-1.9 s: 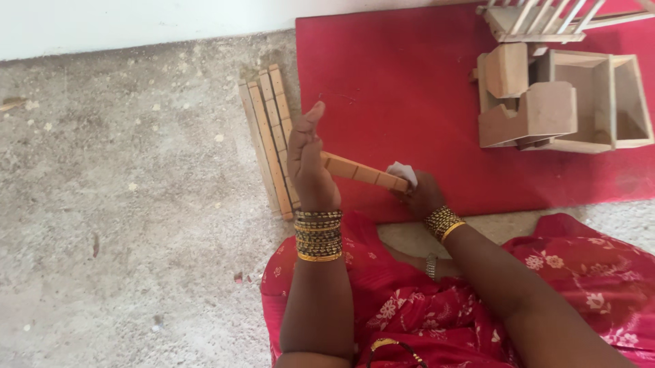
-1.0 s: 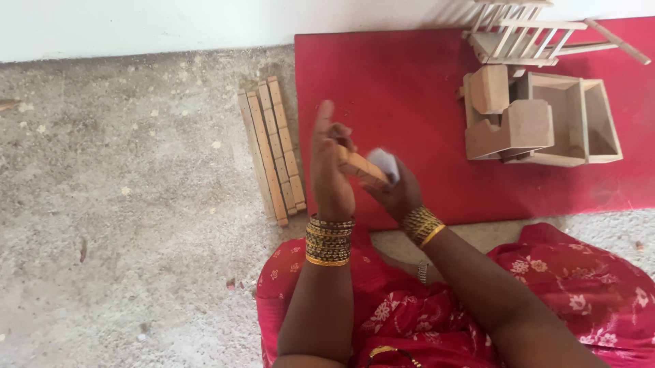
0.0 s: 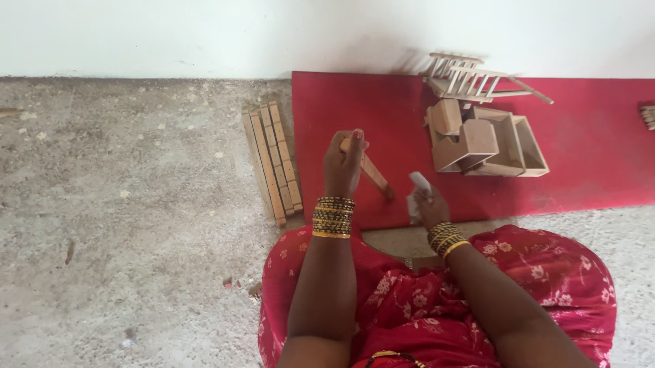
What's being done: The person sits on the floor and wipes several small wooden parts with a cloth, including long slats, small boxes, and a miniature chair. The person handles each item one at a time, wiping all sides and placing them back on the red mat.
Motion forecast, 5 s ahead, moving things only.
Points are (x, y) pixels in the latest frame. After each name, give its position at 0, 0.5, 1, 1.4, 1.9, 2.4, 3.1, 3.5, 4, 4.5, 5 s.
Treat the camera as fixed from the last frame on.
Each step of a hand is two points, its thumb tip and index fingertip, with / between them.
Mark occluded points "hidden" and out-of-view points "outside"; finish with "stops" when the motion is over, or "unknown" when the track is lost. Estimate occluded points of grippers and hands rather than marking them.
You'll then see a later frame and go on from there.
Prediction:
grooved wooden slat: (369, 170) (373, 179) (390, 188) (404, 194) (389, 183) (397, 191) (361, 153) (271, 124) (252, 155) (250, 152) (254, 164)
white wiping cloth: (419, 192) (443, 186) (414, 186) (348, 169) (372, 203) (373, 208) (369, 196) (385, 219) (389, 227) (391, 221) (451, 182)
left hand: (359, 133)/(363, 140) (346, 137)/(350, 142) (332, 148)/(346, 146) (329, 157)/(339, 147) (319, 164)/(329, 144) (326, 168)/(337, 154) (372, 190)/(369, 193) (287, 139)/(276, 145) (259, 171)/(242, 165) (256, 163)/(239, 153) (280, 159)/(266, 151)
right hand: (411, 189)/(416, 179) (441, 174)/(442, 183) (421, 177)/(412, 179) (362, 175)/(352, 175) (379, 201)/(367, 202) (369, 219)/(370, 206) (366, 195)/(363, 201) (383, 216)/(382, 227) (383, 227)/(387, 234) (385, 228)/(390, 227) (451, 167)/(441, 167)

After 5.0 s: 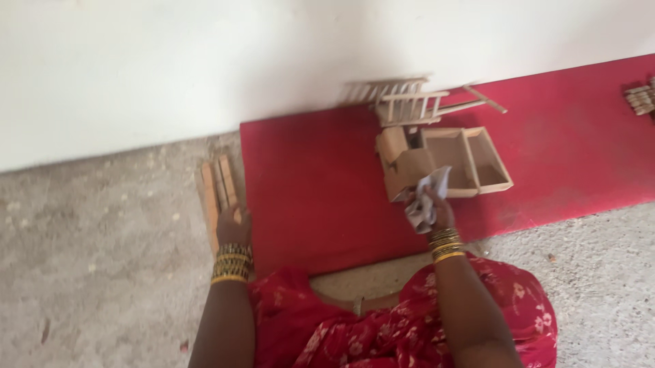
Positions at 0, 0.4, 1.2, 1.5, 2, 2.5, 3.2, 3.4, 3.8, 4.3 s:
white wiping cloth: (427, 198) (362, 223) (323, 223) (333, 203) (325, 221) (345, 207) (361, 219) (378, 202) (386, 209) (392, 214)
wooden toy truck cab: (405, 166) (372, 188) (361, 216) (356, 224) (364, 220) (365, 218) (355, 241) (353, 238) (347, 241) (354, 247)
left hand: (250, 202)/(237, 195) (291, 217)/(292, 214) (298, 234)/(336, 231) (300, 238)/(339, 232) (303, 239)/(341, 226) (335, 232)/(350, 226) (354, 243)/(351, 239) (348, 239)/(345, 237) (338, 233)/(335, 235) (346, 239)/(346, 242)
right hand: (424, 183)/(415, 184) (356, 221)/(350, 223) (324, 241)/(331, 240) (336, 214)/(340, 191) (333, 247)/(333, 219) (352, 214)/(347, 204) (376, 206)/(379, 206) (378, 193)/(383, 200) (348, 221)/(355, 218) (349, 230)/(352, 221)

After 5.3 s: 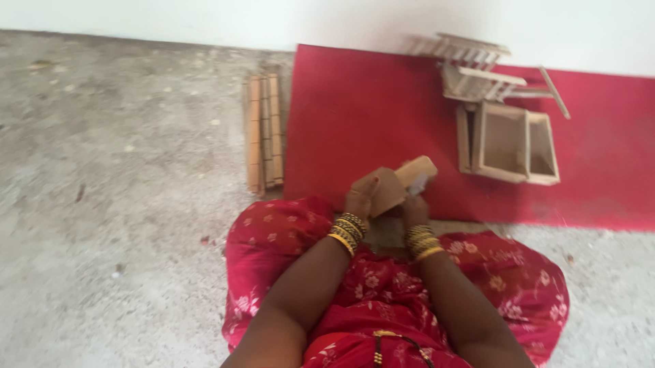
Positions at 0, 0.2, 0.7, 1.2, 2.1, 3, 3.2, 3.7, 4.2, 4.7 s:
white wiping cloth: (417, 185) (418, 191) (400, 212) (406, 216) (468, 194) (459, 232) (440, 229) (379, 187) (386, 179) (398, 188)
wooden toy truck cab: (394, 185) (385, 172) (227, 101) (206, 130) (209, 137) stops
shallow wooden box: (501, 141) (501, 141) (501, 141) (501, 141) (502, 145) (410, 178) (393, 199) (411, 205) (387, 210) (391, 211)
left hand: (379, 175)/(380, 175) (362, 155)/(366, 159) (212, 95)/(226, 121) (185, 133)/(204, 138) (355, 179)/(351, 172) (331, 150)/(334, 142) (344, 157)/(344, 182) (376, 186)/(374, 200) (354, 189)/(346, 212) (345, 193)/(337, 213)
right hand: (402, 187)/(403, 182) (414, 186)/(411, 185) (395, 205)/(397, 200) (404, 211)/(405, 204) (473, 175)/(512, 161) (456, 208)/(451, 209) (435, 193)/(427, 199) (376, 196)/(377, 179) (376, 200)/(378, 173) (398, 191)/(400, 177)

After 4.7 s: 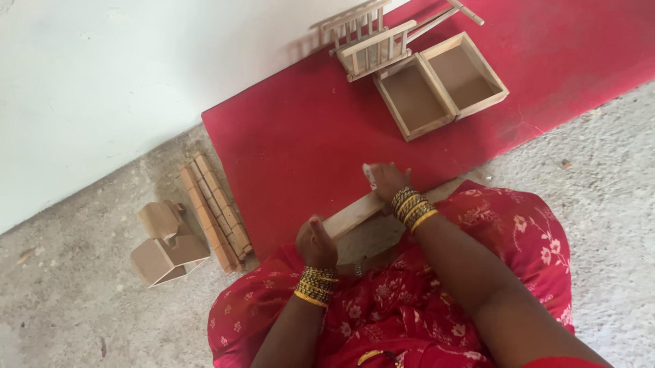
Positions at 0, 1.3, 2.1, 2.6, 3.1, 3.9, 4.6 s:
white wiping cloth: (369, 176) (363, 179) (411, 157) (396, 172) (383, 180) (394, 127) (346, 176)
shallow wooden box: (354, 218) (352, 218) (340, 200) (336, 178) (359, 173) (368, 190) (369, 189)
left hand: (310, 220)/(320, 237) (314, 216)/(323, 235) (284, 210)/(292, 204) (290, 198)/(307, 185) (316, 190)/(332, 183) (324, 192)/(344, 185) (328, 192)/(335, 211)
right hand: (370, 179)/(367, 164) (365, 180)/(362, 173) (378, 149)/(374, 161) (402, 126)/(405, 135) (351, 191)/(351, 174) (393, 129)/(399, 103) (355, 182)/(347, 163)

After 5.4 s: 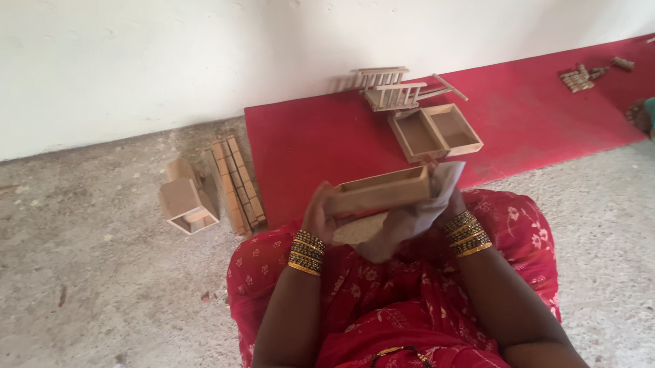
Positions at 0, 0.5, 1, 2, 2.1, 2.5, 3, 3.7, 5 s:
white wiping cloth: (420, 213) (376, 281) (342, 214) (355, 229) (350, 225) (382, 195) (376, 199) (376, 205) (421, 175)
shallow wooden box: (379, 192) (343, 194) (348, 207) (348, 209) (347, 205) (302, 184) (103, 286) (157, 269) (164, 270)
shallow wooden box: (419, 135) (419, 135) (419, 135) (419, 135) (419, 135) (419, 135) (419, 135) (419, 135) (421, 153)
left hand: (328, 188)/(334, 189) (322, 209)/(299, 184) (331, 212)/(318, 193) (339, 210)/(326, 197) (340, 203)/(322, 190) (281, 189)/(262, 183) (89, 321)/(93, 342) (162, 278)/(175, 290) (327, 210)/(321, 207)
right hand: (425, 177)/(414, 171) (376, 276)/(366, 255) (338, 228)/(338, 222) (354, 233)/(359, 218) (351, 232)/(347, 230) (380, 192)/(380, 191) (377, 200)/(375, 199) (375, 203)/(376, 202) (408, 182)/(420, 173)

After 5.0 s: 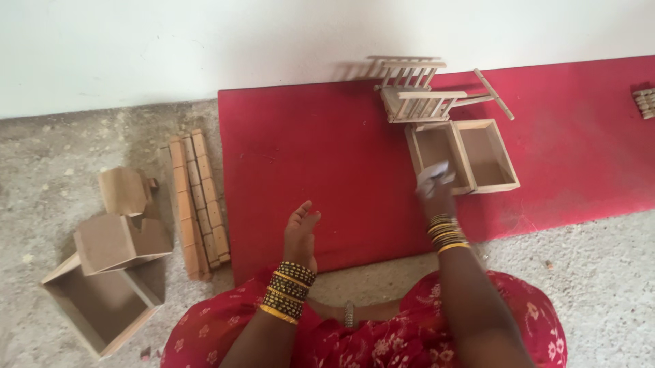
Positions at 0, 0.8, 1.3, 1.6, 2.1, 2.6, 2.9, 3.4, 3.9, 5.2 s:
white wiping cloth: (433, 177) (410, 204) (320, 224) (387, 192) (369, 187) (335, 229) (412, 170) (351, 222) (432, 196) (367, 236)
shallow wooden box: (439, 156) (364, 227) (362, 229) (355, 229) (349, 231) (350, 193) (372, 213) (352, 174) (375, 191) (351, 244)
left hand: (316, 214)/(311, 205) (294, 193)/(304, 211) (305, 212)/(322, 226) (310, 208)/(316, 238) (319, 210)/(320, 239) (302, 199)/(319, 207) (331, 203)/(345, 209) (302, 192)/(322, 195) (316, 204)/(335, 202) (370, 251)/(358, 261)
right hand: (416, 184)/(432, 174) (406, 196)/(394, 199) (327, 236)/(327, 216) (376, 208)/(383, 182) (365, 199)/(371, 184) (337, 223)/(347, 211) (392, 181)/(406, 164) (348, 242)/(339, 238) (415, 207)/(407, 205) (361, 253)/(359, 247)

